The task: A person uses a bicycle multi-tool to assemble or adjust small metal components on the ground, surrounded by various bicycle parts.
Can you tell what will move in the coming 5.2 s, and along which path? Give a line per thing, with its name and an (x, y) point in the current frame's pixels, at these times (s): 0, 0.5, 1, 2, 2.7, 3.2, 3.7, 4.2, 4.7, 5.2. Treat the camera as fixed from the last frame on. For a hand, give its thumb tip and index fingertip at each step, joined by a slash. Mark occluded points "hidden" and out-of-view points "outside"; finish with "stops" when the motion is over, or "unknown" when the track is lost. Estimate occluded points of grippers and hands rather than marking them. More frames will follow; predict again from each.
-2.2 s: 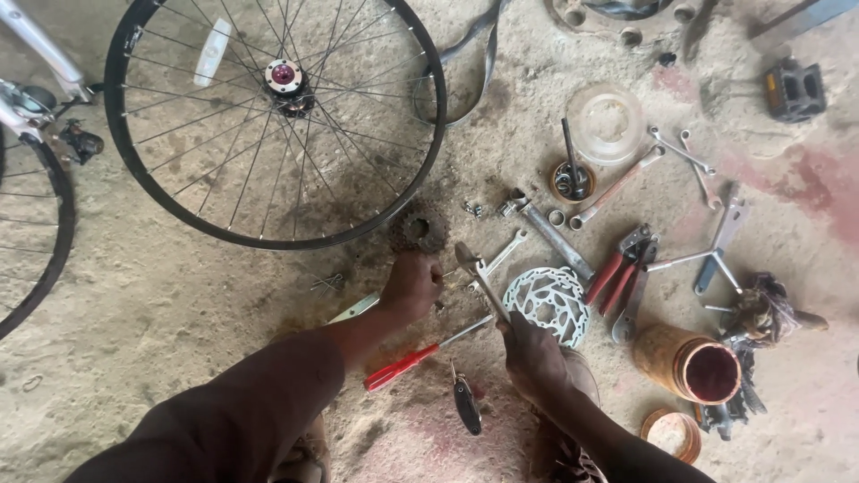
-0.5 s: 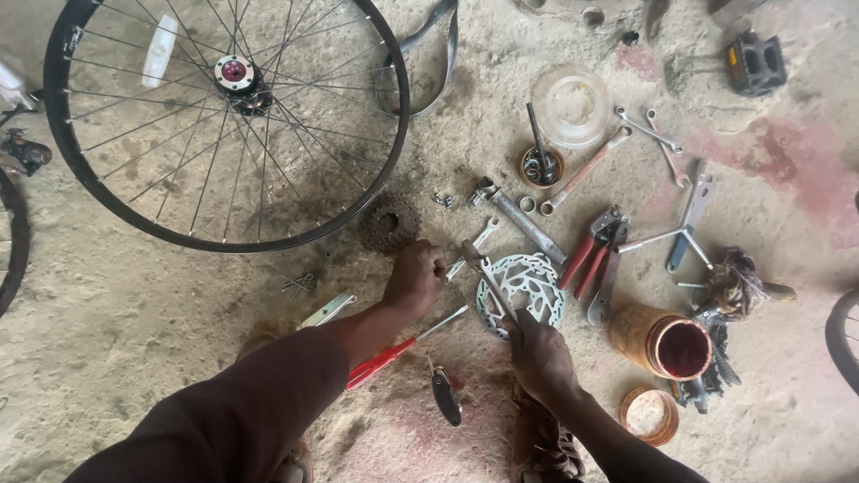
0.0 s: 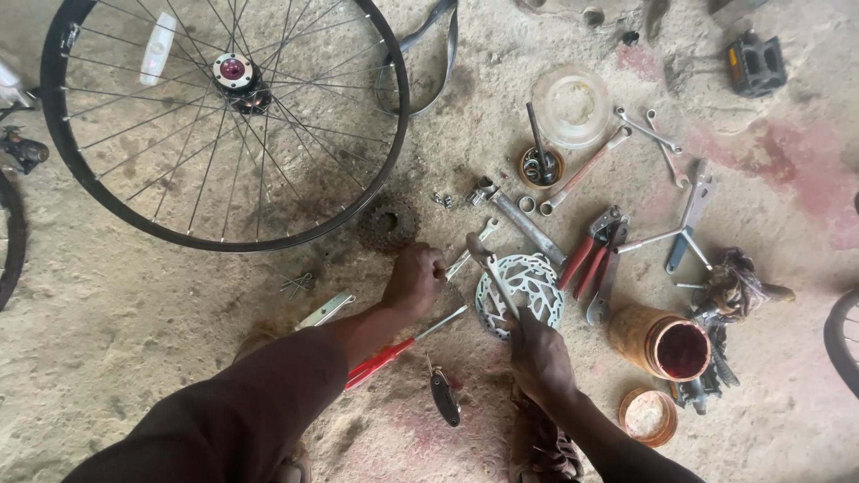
silver adjustable wrench: (495, 278) (496, 275) (508, 275) (439, 259) (412, 263) stops
small dark metal brake pad: (442, 271) (443, 272) (446, 273) (391, 308) (375, 327) (384, 291) (384, 318) (379, 298) (371, 295) (369, 300)
small wire spring clip: (295, 283) (295, 283) (295, 283) (295, 283) (295, 283) (295, 283) (309, 292) (327, 303) (357, 304) (358, 308)
left hand: (439, 274)/(442, 277) (440, 274)/(442, 278) (451, 273)/(452, 272) (390, 311)/(394, 306) (363, 330)/(369, 327) (293, 299)/(287, 273) (296, 293)/(294, 290) (323, 297)/(327, 295) (358, 316)/(362, 314) (359, 317)/(364, 313)
right hand: (516, 319)/(509, 328) (521, 317)/(508, 323) (520, 314)/(511, 328) (447, 315)/(458, 294) (383, 314)/(381, 307) (386, 288)/(385, 287) (386, 316)/(383, 324) (380, 306)/(371, 299) (366, 308)/(364, 287) (370, 303)/(367, 294)

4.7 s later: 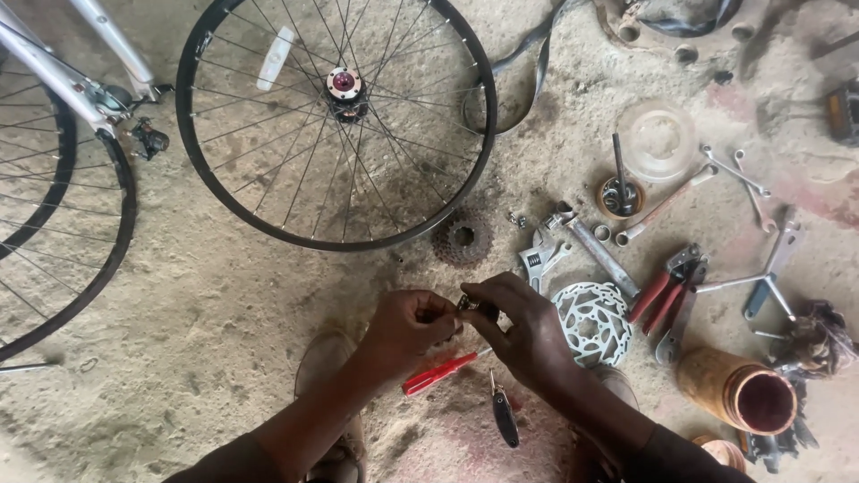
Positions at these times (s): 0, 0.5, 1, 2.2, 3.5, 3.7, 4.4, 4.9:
small dark metal brake pad: (468, 303) (466, 307) (465, 297) (465, 301) (462, 314) (465, 309) (461, 308) (460, 321)
right hand: (462, 315)/(462, 295) (466, 310)/(466, 302) (473, 302)/(471, 284) (481, 297)/(476, 294) (469, 322)/(465, 311) (463, 328)/(464, 303) (468, 313)/(469, 306) (459, 325)/(459, 314)

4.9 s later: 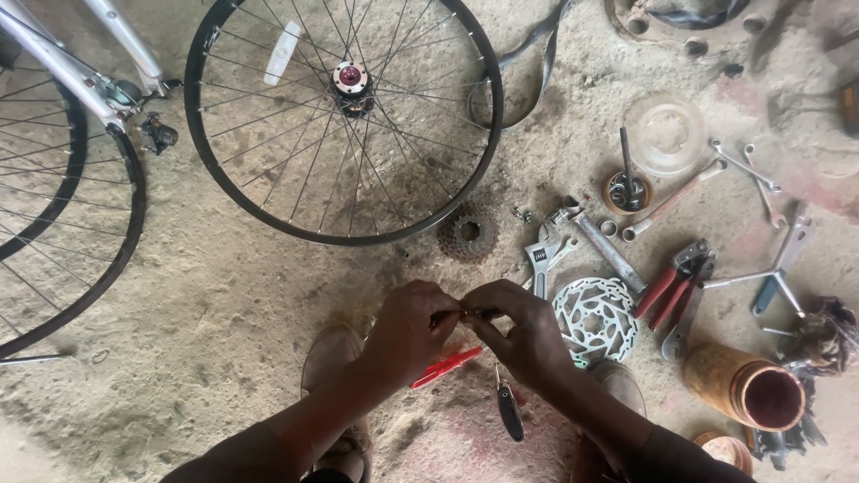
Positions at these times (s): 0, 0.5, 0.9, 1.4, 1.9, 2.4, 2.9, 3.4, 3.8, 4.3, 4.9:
small dark metal brake pad: (467, 314) (462, 321) (459, 326) (464, 330) (467, 339) (471, 326) (470, 324) (473, 329) (470, 349) stops
left hand: (458, 319)/(463, 315) (456, 331)/(458, 329) (459, 332)/(455, 344) (460, 335)/(457, 347) (467, 345)/(470, 362) (471, 340)/(479, 359) (469, 339)/(479, 356) (471, 343)/(477, 360) (463, 360)/(472, 372) (463, 352)/(454, 375) (457, 348)/(458, 363)
right hand: (466, 318)/(466, 307) (468, 331)/(463, 320) (461, 331)/(459, 326) (470, 332)/(464, 331) (473, 344)/(472, 333) (467, 338)/(466, 348) (473, 335)/(471, 314) (476, 339)/(469, 315) (474, 351)/(465, 339) stops

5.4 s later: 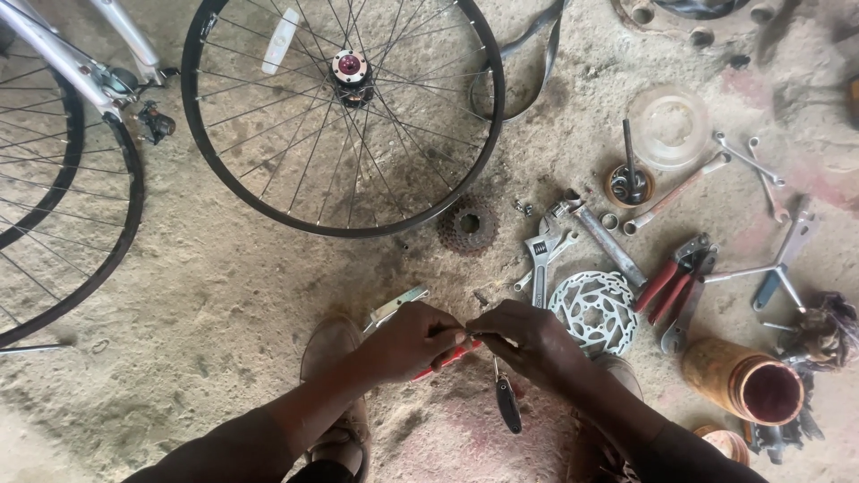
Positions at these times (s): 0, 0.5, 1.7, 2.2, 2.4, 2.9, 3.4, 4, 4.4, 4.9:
folding bicycle multi-tool: (397, 303) (397, 303) (397, 303) (397, 303) (397, 303) (397, 303) (397, 303) (419, 291) stops
small dark metal brake pad: (470, 334) (467, 349) (473, 311) (469, 316) (474, 319) (458, 352) (482, 331) hidden hidden hidden
left hand: (459, 337)/(460, 354) (458, 348)/(459, 364) (446, 290)/(450, 285) (467, 330)/(462, 321) (459, 322)/(462, 329) (451, 366)/(455, 372) (444, 365)/(442, 370) (418, 283)/(414, 297) (422, 287)/(413, 298) (426, 290)/(416, 301)
right hand: (483, 337)/(469, 331) (474, 351)/(468, 345) (501, 319)/(487, 305) (486, 324)/(474, 308) (487, 325)/(475, 314) (469, 358)/(458, 349) (489, 334)/(473, 320) (482, 304)/(485, 305) stops

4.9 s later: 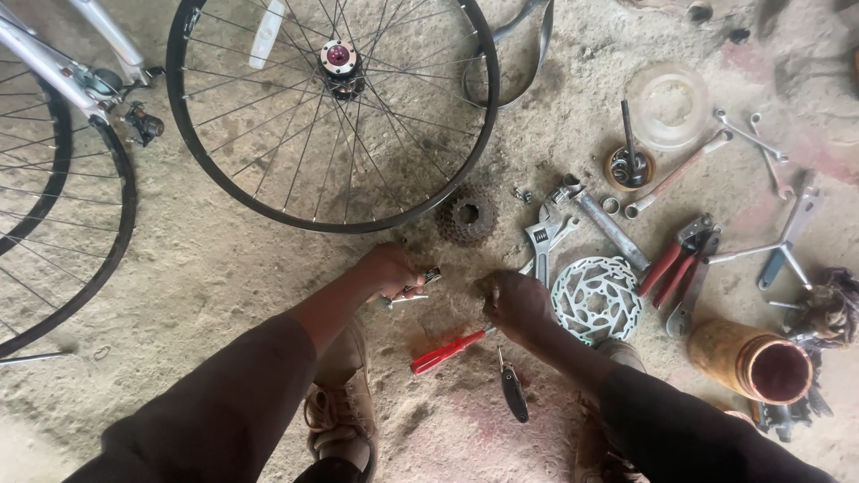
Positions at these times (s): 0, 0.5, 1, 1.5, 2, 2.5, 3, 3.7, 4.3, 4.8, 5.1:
left hand: (426, 282)/(416, 294) (428, 284)/(417, 298) (431, 287)/(418, 299) (431, 289)/(417, 300) (430, 285)/(419, 302) (420, 290)/(418, 299) (421, 288)/(423, 294) (420, 290)/(422, 293) (420, 287)/(422, 288) (424, 280)/(426, 286) (430, 276)/(430, 279)
right hand: (485, 298)/(488, 297) (446, 292)/(446, 285) (451, 282)/(446, 270) (448, 287)/(438, 273) (437, 295)/(438, 271) (430, 300)/(431, 278) (445, 287)/(438, 271) (447, 288)/(438, 272) (443, 288)/(436, 270) (444, 284)/(438, 266) (444, 282)/(438, 263)

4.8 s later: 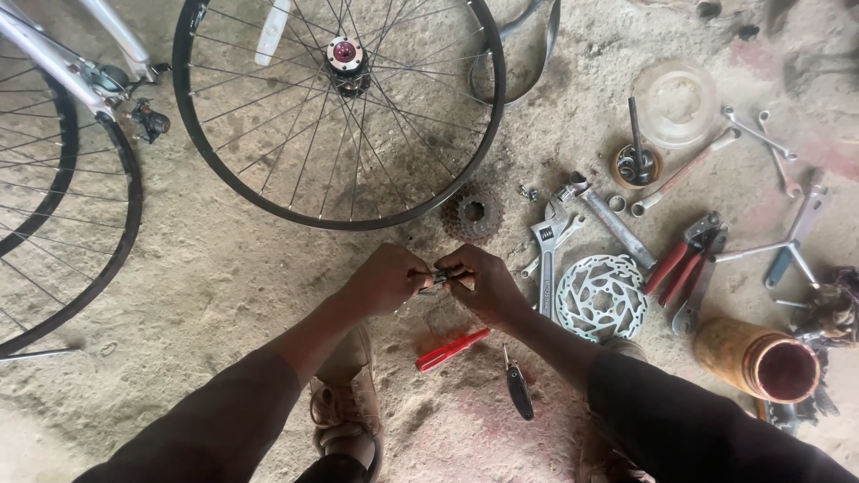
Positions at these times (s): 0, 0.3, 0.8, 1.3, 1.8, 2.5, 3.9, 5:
folding bicycle multi-tool: (428, 284) (434, 281) (437, 280) (449, 276) stops
small dark metal brake pad: (447, 274) (450, 273) (452, 272) (466, 268) (460, 273) (457, 268) (453, 277) (456, 277)
left hand: (429, 280)/(430, 285) (435, 275)/(434, 278) (435, 277)/(431, 282) (443, 272)/(431, 286) (452, 272)/(442, 287) (444, 264)/(436, 278) (441, 276)/(427, 290) (439, 282)/(430, 298)
right hand: (449, 283)/(442, 266) (448, 281)/(442, 262) (455, 280)/(449, 263) (467, 277)/(463, 261) (462, 278)/(458, 270) (464, 269)/(459, 261) (462, 282)/(455, 274) (458, 283)/(455, 275)

